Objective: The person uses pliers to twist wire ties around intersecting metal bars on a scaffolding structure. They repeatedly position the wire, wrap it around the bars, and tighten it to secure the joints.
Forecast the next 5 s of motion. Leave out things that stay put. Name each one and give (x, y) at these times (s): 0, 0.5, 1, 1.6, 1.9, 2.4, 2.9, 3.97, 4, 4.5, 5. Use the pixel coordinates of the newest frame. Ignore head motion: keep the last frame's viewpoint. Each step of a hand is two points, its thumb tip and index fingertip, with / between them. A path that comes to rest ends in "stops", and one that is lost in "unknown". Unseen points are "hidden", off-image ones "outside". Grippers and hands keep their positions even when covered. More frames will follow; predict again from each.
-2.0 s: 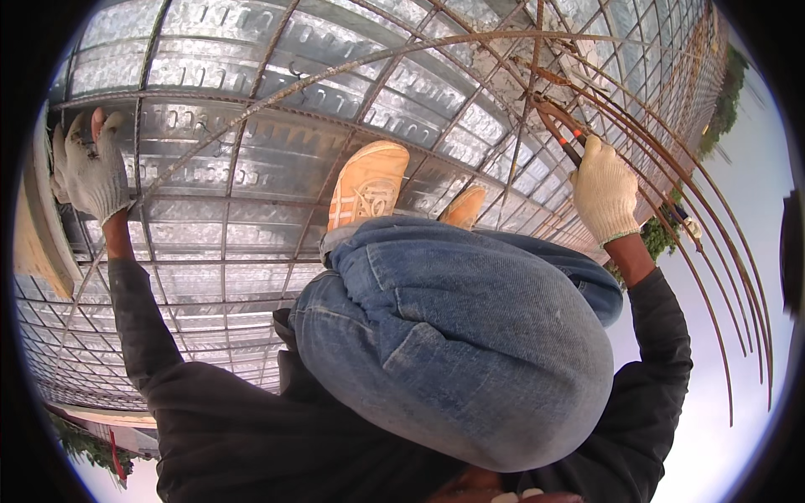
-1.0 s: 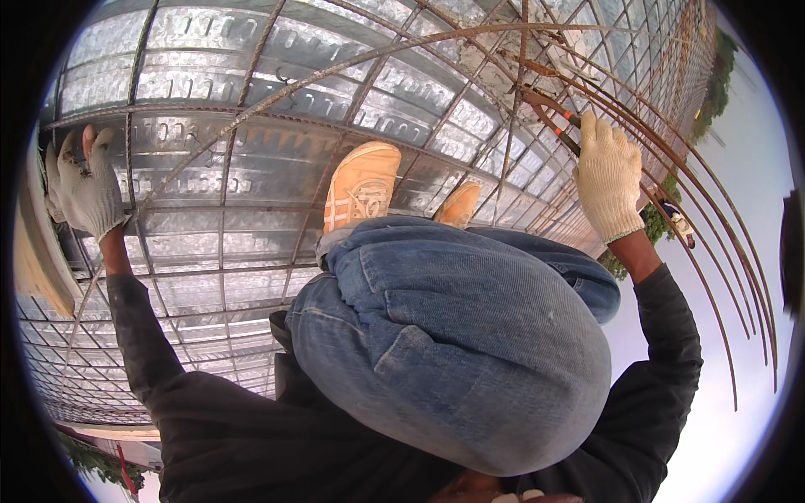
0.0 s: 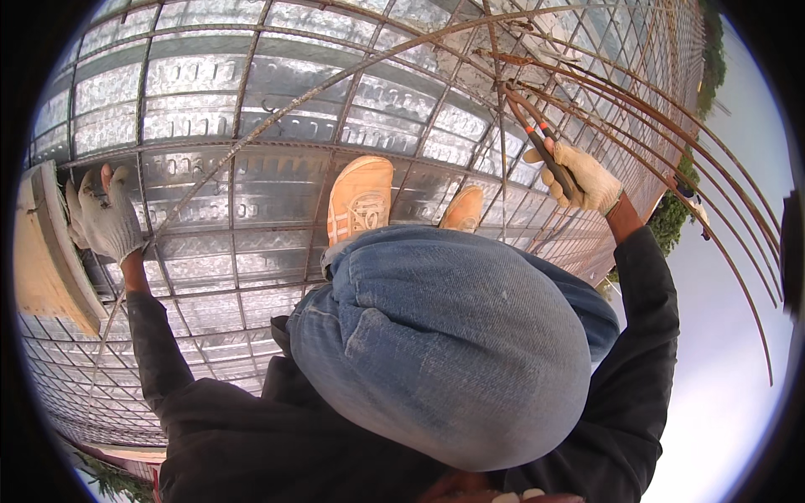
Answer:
pliers with orange and black handles: (535, 126) (529, 129) (527, 193) (520, 183) (517, 180) (559, 170) (576, 187) stops
left hand: (114, 168)/(87, 171) (111, 167)/(86, 173) (101, 161)/(79, 175) (153, 104)/(111, 86) (380, 110)/(399, 75) (433, 190)/(423, 170) (485, 243)/(472, 231) (492, 217)/(484, 206) (493, 217)/(485, 206) (494, 215)/(487, 204) (481, 216)/(473, 201)
right hand: (548, 139)/(532, 161) (542, 165)/(559, 150) (541, 225)/(529, 199) (532, 217)/(527, 214) (530, 208)/(524, 210) (587, 202)/(577, 203) (560, 183)/(561, 182) (525, 180)/(525, 177) (525, 181)/(525, 178) (525, 183)/(526, 181) (530, 183)/(534, 180)

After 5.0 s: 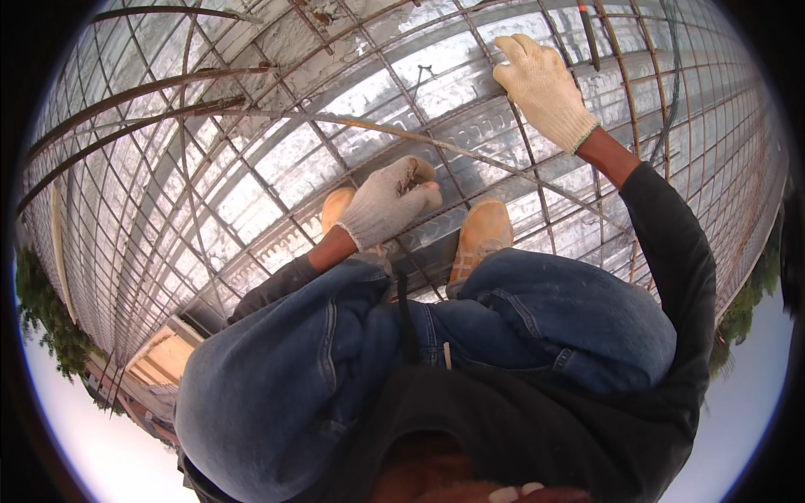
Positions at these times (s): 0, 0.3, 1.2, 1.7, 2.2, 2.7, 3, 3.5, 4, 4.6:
pliers with orange and black handles: (584, 18) (584, 18) (584, 18) (584, 18) (584, 18) (582, 16) (642, 37) (707, 45) (496, 147) (489, 124)
left hand: (431, 196)/(427, 178) (436, 200)/(433, 182) (516, 103)/(507, 67) (493, 88)/(490, 61) (479, 71)/(479, 56) (481, 97)/(482, 89) (484, 88)/(482, 76) (448, 63)/(452, 54) (419, 79)/(419, 62) (436, 98)/(444, 63)
right hand: (509, 80)/(506, 73) (498, 92)/(503, 85) (521, 90)/(522, 83) (497, 88)/(499, 82) (483, 74)/(486, 72) (569, 13)/(573, 10) (608, 30)/(610, 13) (715, 87)/(689, 52) (508, 149)/(482, 144) (500, 127)/(471, 118)

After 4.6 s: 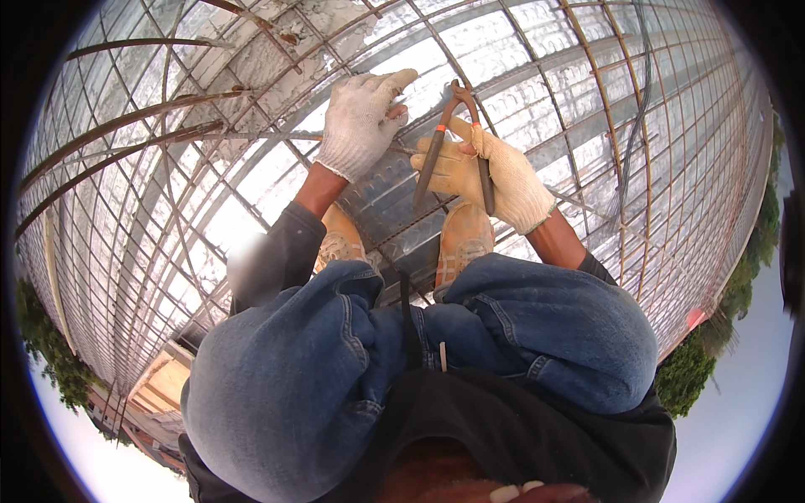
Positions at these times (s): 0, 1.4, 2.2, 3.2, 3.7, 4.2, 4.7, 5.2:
pliers with orange and black handles: (458, 127) (459, 130) (462, 128) (467, 139) (437, 118) (438, 138) stops
left hand: (405, 108)/(410, 72) (280, 56)/(275, 27) (369, 84)/(379, 75) (306, 72)/(304, 59) (300, 120)/(293, 113) (335, 101)/(326, 92) (341, 101)/(332, 93) (352, 101)/(345, 93)
right hand: (470, 129)/(442, 123) (472, 128)/(447, 124) (471, 123)/(444, 126) (453, 153)/(442, 154) (431, 140)/(432, 122) (551, 85)/(567, 70) (554, 87)/(558, 71) (559, 89)/(565, 87)

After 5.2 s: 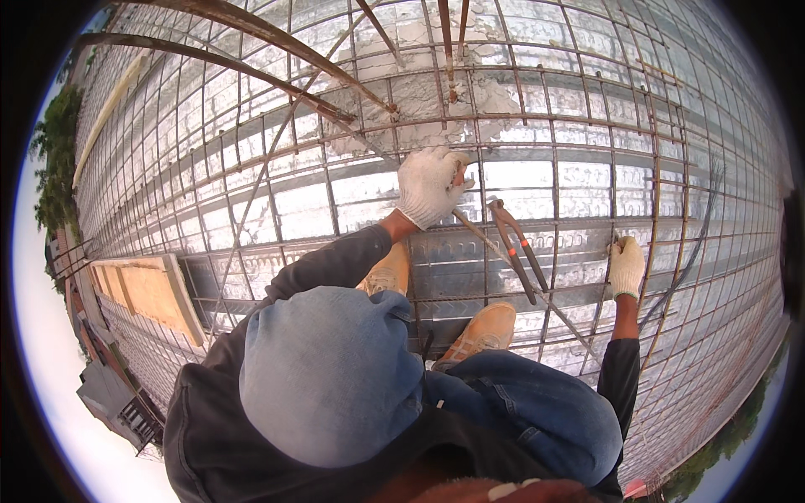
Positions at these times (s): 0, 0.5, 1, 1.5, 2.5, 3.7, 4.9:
short piece of tie wire: hidden (512, 143) (509, 159) (556, 180) (486, 232) (499, 257) (478, 261)
left hand: (465, 174)/(463, 164) (463, 177)/(462, 163) (463, 178)/(463, 164) (466, 177)/(466, 166) (483, 239)/(480, 232) (464, 245)/(465, 246) (465, 264)/(468, 256)
right hand: (617, 245)/(622, 244) (526, 153)/(529, 142) (521, 167)/(521, 154) (566, 181)/(567, 169) (502, 239)/(498, 226) (507, 262)/(532, 222) (489, 271)/(490, 256)

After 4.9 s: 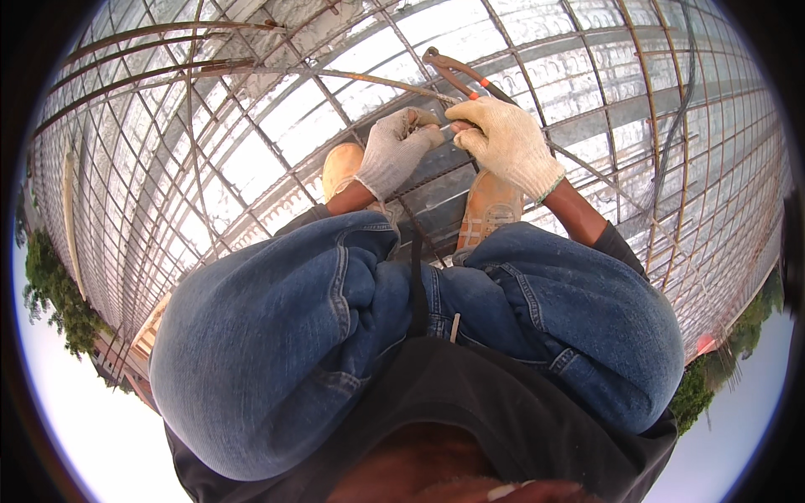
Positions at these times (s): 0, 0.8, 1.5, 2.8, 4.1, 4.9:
short piece of tie wire: (447, 127) hidden hidden (425, 89) hidden (433, 85)
left hand: (435, 136)/(436, 128) (415, 121)/(424, 122) (438, 105)/(446, 108) (414, 93)/(436, 99) (420, 84)/(442, 93) (422, 107)/(425, 73)
right hand: (461, 131)/(457, 116) (411, 47)/(423, 51) (430, 72)/(434, 69) (432, 87)/(433, 87) (442, 111)/(442, 94) (443, 104)/(443, 93)

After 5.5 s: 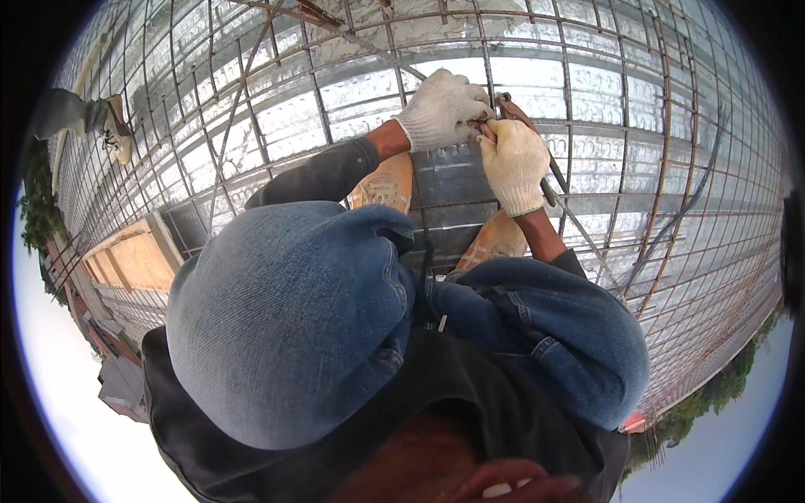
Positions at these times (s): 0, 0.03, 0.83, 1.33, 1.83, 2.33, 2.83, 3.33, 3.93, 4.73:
pliers with orange and black handles: (531, 132) (531, 132) (531, 132) (531, 132) (534, 140) (525, 163) (514, 149) (547, 159) (536, 141) (530, 149)
short piece of tie wire: (482, 126) (481, 127) (480, 124) (482, 125) (492, 120) (496, 115) (497, 121) (497, 128) (491, 121) (488, 126)
right hand: (481, 137)/(491, 131) (480, 137)/(490, 130) (480, 148)/(487, 130) (484, 153)/(490, 128) (538, 172)/(548, 131) (532, 191)/(522, 178) (563, 202)/(540, 148) (585, 182)/(559, 142) (575, 169)/(550, 131) (566, 185)/(548, 136)

